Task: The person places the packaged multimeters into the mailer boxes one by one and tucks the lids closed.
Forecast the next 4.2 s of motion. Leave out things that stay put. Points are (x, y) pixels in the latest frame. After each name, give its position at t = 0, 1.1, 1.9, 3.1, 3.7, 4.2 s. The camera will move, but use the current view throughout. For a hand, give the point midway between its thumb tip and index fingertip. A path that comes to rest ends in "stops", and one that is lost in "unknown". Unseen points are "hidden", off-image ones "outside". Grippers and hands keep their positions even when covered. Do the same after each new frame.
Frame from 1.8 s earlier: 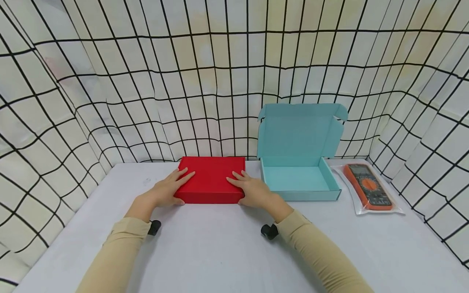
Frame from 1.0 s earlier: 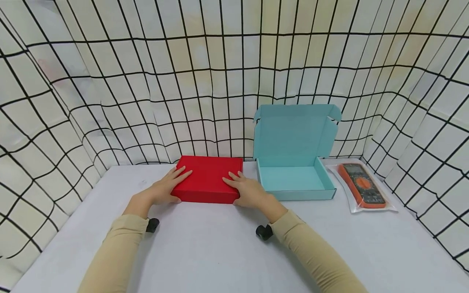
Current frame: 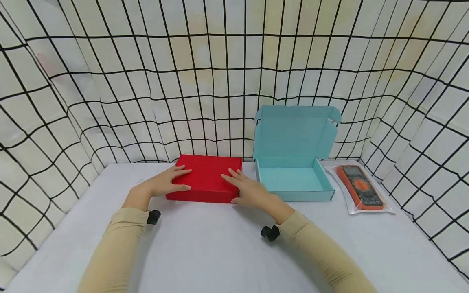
left hand: (182, 179) (224, 158) (252, 168) (257, 178) stops
right hand: (218, 188) (275, 161) (332, 162) (340, 176) (340, 175) (345, 177)

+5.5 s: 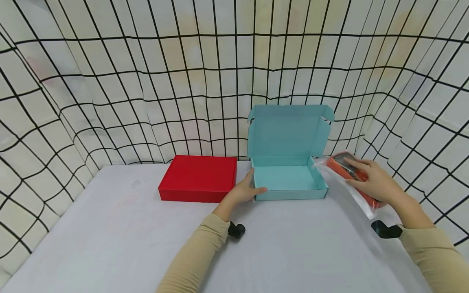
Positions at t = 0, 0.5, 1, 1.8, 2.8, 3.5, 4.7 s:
orange multimeter in clear bag: (355, 181) (338, 176) (323, 171) (308, 170) (296, 169) (289, 171) (286, 173)
right hand: (335, 169) (319, 167) (305, 166) (290, 167) (276, 170) (268, 174) (268, 179)

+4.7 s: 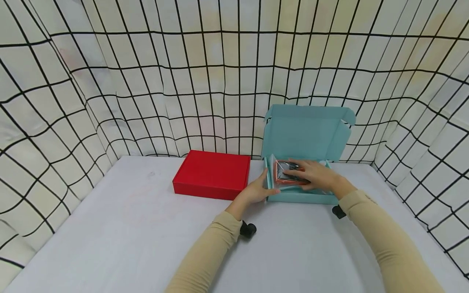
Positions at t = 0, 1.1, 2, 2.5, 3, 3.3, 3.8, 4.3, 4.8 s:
left hand: (263, 178) (263, 178) (264, 178) (258, 164) (255, 153) (256, 152) (258, 158) (259, 162) (260, 165)
right hand: (282, 180) (280, 180) (299, 172) (331, 150) (334, 147) (332, 145) (333, 148) (330, 154) (330, 158)

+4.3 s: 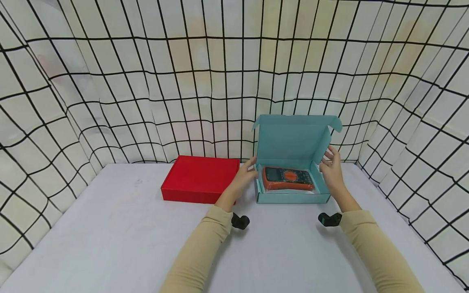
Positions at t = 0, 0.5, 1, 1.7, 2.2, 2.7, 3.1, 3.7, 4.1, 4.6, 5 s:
light blue mailer box: (292, 170) (293, 171) (293, 172) (293, 171) (293, 171) (293, 172) (294, 175) (294, 178) stops
left hand: (248, 165) (249, 167) (250, 170) (249, 159) (250, 159) (250, 165) (249, 171) (250, 176) (250, 180) (249, 181) (247, 172)
right hand: (316, 154) (317, 159) (318, 161) (323, 156) (322, 152) (322, 157) (324, 162) (323, 167) (320, 169) (324, 171) (332, 168)

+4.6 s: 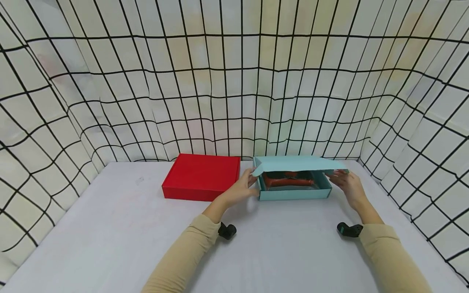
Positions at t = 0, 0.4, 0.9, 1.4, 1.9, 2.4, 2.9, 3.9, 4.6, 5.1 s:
left hand: (249, 179) (247, 170) (255, 162) (257, 171) (259, 172) (260, 176) (262, 180) (266, 183) (267, 187) unknown
right hand: (325, 169) (332, 165) (324, 159) (321, 167) (314, 172) (312, 177) (309, 181) (300, 185) (296, 188) (295, 189)

